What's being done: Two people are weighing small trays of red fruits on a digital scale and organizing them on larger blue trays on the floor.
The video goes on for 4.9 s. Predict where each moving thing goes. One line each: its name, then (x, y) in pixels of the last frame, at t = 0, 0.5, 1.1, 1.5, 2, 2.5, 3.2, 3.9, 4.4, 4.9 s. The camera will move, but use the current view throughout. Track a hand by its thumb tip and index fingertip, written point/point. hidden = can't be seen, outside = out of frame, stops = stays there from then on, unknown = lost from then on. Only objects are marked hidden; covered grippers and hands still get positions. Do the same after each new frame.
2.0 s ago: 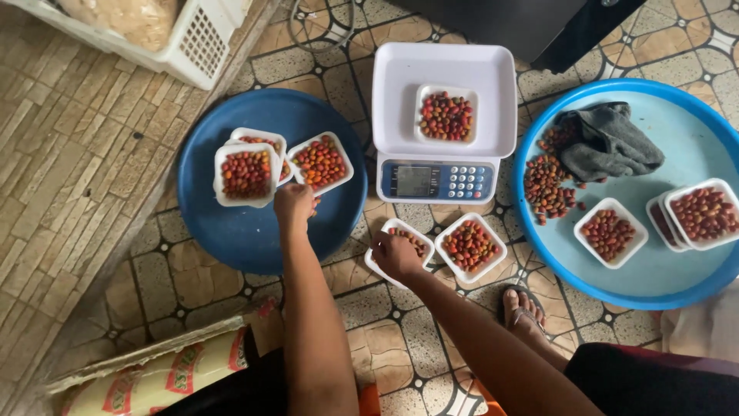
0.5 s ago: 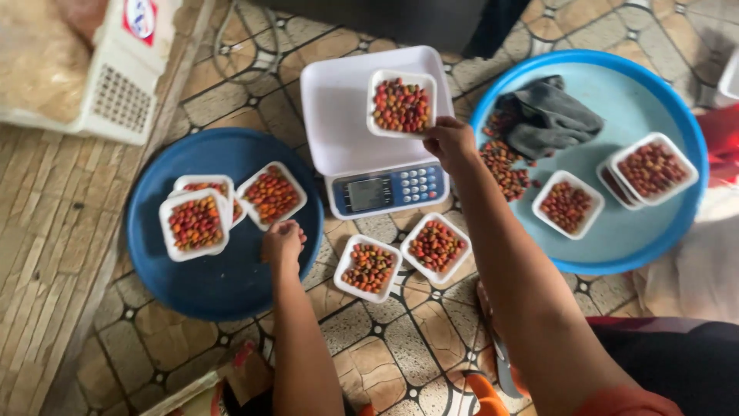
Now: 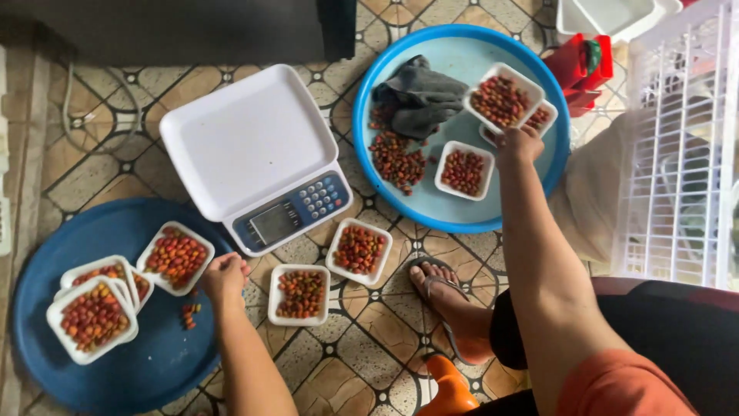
white foam tray of red fruits: (502, 99) (530, 115) (522, 116) stops
white foam tray of red fruits: (176, 258) (176, 258) (176, 258) (176, 258) (178, 254) (145, 203) (249, 152) (248, 152) (252, 157) (346, 119)
left hand: (238, 256)/(235, 251) (245, 259)/(241, 255) (225, 272)/(228, 273) (198, 271)/(196, 275) (197, 276)/(199, 275) (165, 235)/(161, 232) (243, 177)/(242, 173) (167, 214)/(165, 211) (207, 213)/(207, 210) (391, 200)/(391, 207)
right hand: (504, 126)/(511, 121) (538, 141)/(542, 142) (395, 108)/(393, 101) (331, 158)/(325, 150) (315, 164)/(305, 155) (309, 162)/(298, 153) (336, 159)/(327, 149) (329, 152)/(320, 142) (285, 155)/(289, 150) (379, 140)/(377, 134)

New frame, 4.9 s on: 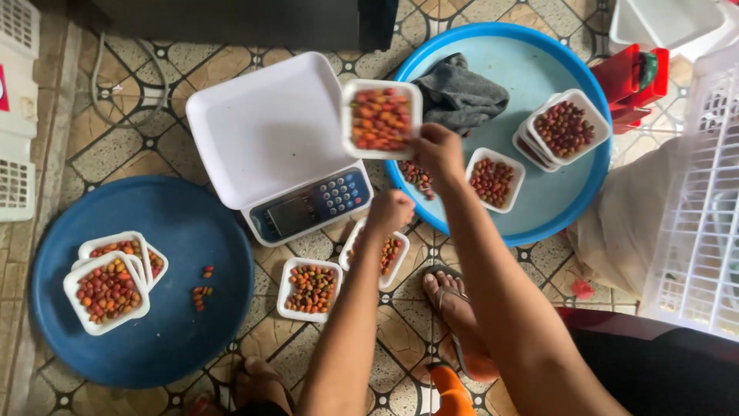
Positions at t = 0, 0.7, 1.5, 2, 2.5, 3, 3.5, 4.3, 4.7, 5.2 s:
white foam tray of red fruits: (381, 118) (561, 205) (501, 180) (509, 184) stops
white foam tray of red fruits: (493, 180) (503, 186) (383, 212) (385, 257) (381, 262) stops
white foam tray of red fruits: (106, 291) (106, 291) (106, 291) (106, 291) (113, 293) (105, 286) (252, 157) (280, 146) stops
left hand: (416, 204)/(415, 211) (470, 189)/(467, 189) (345, 213)/(344, 206) (358, 247)/(356, 245) (154, 292)/(172, 292) (149, 288)/(149, 289) (256, 177)/(252, 174) (232, 163)/(225, 165) (218, 196)/(214, 195) (191, 293)/(196, 294)
right hand: (412, 142)/(410, 135) (572, 233)/(575, 228) (504, 205)/(513, 202) (458, 166)/(473, 158) (375, 162)/(368, 152) (361, 168)/(354, 156) (370, 177)/(365, 168) (388, 173)/(383, 166) (380, 176)/(372, 170) (367, 184)/(359, 179)

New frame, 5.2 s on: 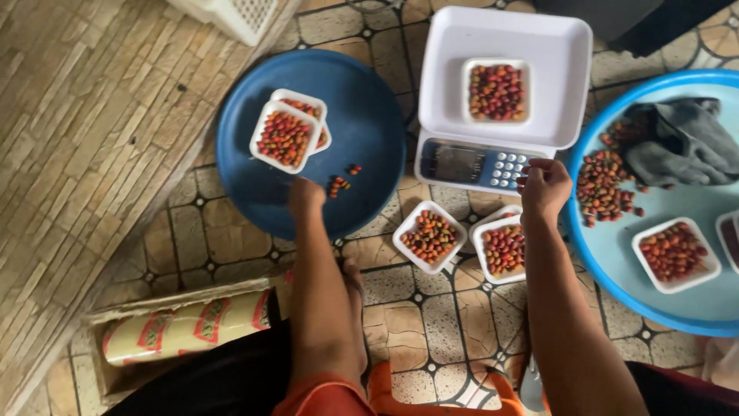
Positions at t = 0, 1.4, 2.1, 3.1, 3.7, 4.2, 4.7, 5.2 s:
white foam tray of red fruits: (497, 91) (497, 91) (497, 91) (497, 91) (497, 91) (497, 91) (508, 80) (492, 90)
handful of loose red fruits: (342, 181) (367, 160) (425, 165) (524, 90) hidden hidden hidden hidden
left hand: (313, 175)/(314, 179) (386, 149)/(375, 144) (424, 146)/(419, 152) (402, 168)/(403, 164) (393, 160)/(394, 156) stops
right hand: (538, 170)/(532, 161) (484, 177)/(477, 171) (435, 156)/(420, 160) (515, 89)/(514, 83) (565, 78)/(561, 69) (540, 108)/(535, 111) (525, 107)/(526, 111) (521, 107)/(523, 116)

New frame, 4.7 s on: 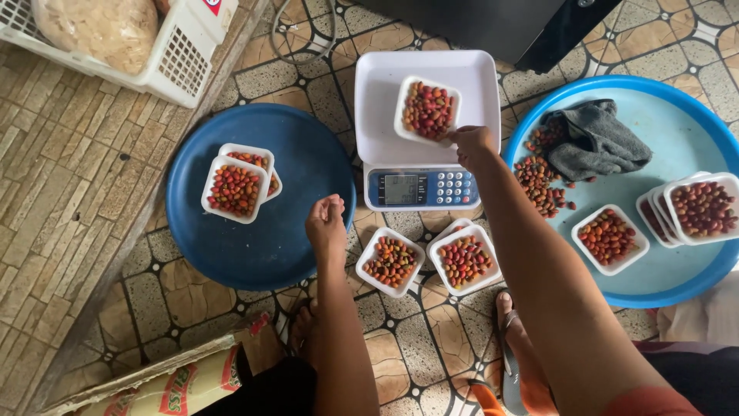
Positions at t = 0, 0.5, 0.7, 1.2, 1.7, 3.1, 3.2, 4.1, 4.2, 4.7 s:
white foam tray of red fruits: (427, 111) (418, 120) (419, 120) (419, 120) (416, 121) (617, 241) (627, 240) (638, 247) stops
white foam tray of red fruits: (234, 190) (234, 190) (234, 190) (234, 190) (234, 190) (234, 190) (234, 190) (253, 176) (274, 152) (425, 112)
left hand: (335, 200)/(338, 196) (333, 200)/(336, 196) (330, 200)/(333, 196) (331, 201)/(334, 196) (336, 202)/(339, 199) (380, 180)/(379, 175) (361, 185)/(359, 180) (263, 207)/(262, 205) (277, 190)/(273, 184) (394, 135)/(395, 127)
right hand: (449, 131)/(451, 134) (446, 132)/(449, 139) (472, 113)/(477, 131) (486, 126)/(481, 135) (439, 141)/(443, 145) (655, 244)/(647, 251) (637, 218)/(632, 227) (525, 164)/(526, 179) (522, 167)/(522, 177) (528, 176)/(525, 185)

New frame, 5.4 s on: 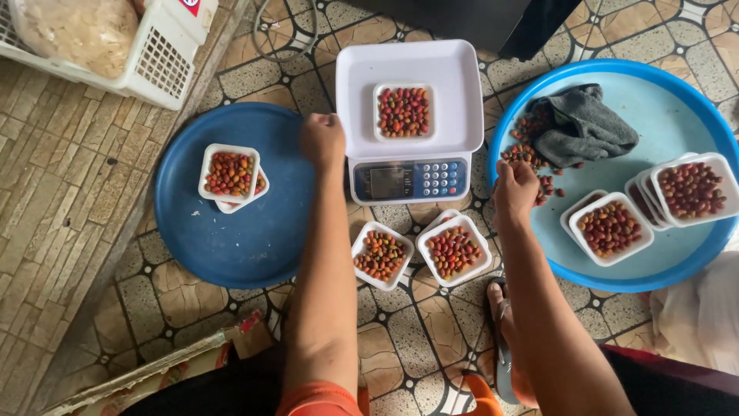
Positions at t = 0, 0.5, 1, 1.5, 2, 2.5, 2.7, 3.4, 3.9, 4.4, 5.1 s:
white foam tray of red fruits: (229, 172) (229, 172) (229, 172) (229, 172) (229, 172) (224, 170) (227, 171) (265, 98) (291, 90) (276, 94) (291, 99)
left hand: (331, 119)/(329, 120) (284, 160)/(285, 160) (278, 168)/(279, 167) (283, 169)/(289, 169) (270, 204)/(272, 203) (240, 196)/(239, 198) (244, 194)/(241, 196) (268, 139)/(263, 138) (288, 132)/(287, 130) (275, 136)/(273, 134) (286, 140)/(285, 138)
right hand: (503, 162)/(500, 171) (478, 164)/(479, 167) (426, 95)/(424, 94) (518, 126)/(511, 121) (499, 146)/(492, 142) (445, 130)/(450, 123) (436, 129)/(438, 126) (440, 131)/(443, 125) (432, 129)/(434, 126) (475, 98)/(476, 97) (432, 131)/(433, 127)

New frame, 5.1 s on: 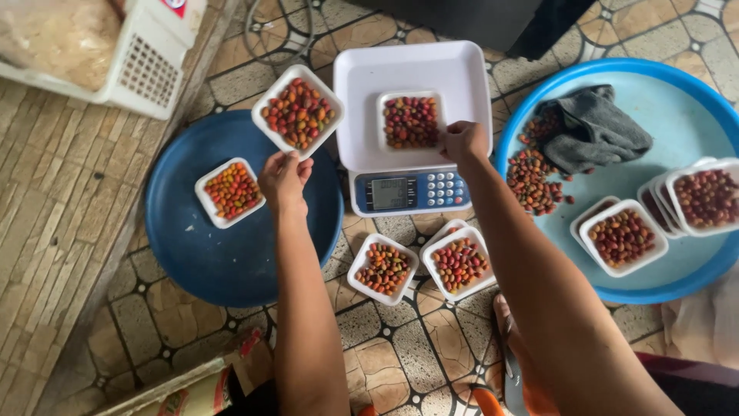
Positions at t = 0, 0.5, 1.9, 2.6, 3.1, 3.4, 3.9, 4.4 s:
white foam tray of red fruits: (411, 121) (560, 151) (641, 237) stops
white foam tray of red fruits: (298, 112) (343, 98) (392, 115) (405, 111) (405, 111) (405, 111) (408, 104) (402, 110)
left hand: (293, 153)/(291, 150) (327, 142)/(323, 137) (370, 143)/(371, 137) (300, 151)/(301, 145) (257, 210)/(258, 211) (260, 211)/(257, 214) (275, 218)/(261, 217) (271, 221)/(260, 219)
right hand: (444, 137)/(444, 132) (566, 187)/(570, 184) (682, 206)/(697, 191) (608, 138)/(613, 120) (501, 126)/(500, 115) (452, 123)/(461, 116) (440, 124)/(442, 120) (435, 129)/(437, 123)

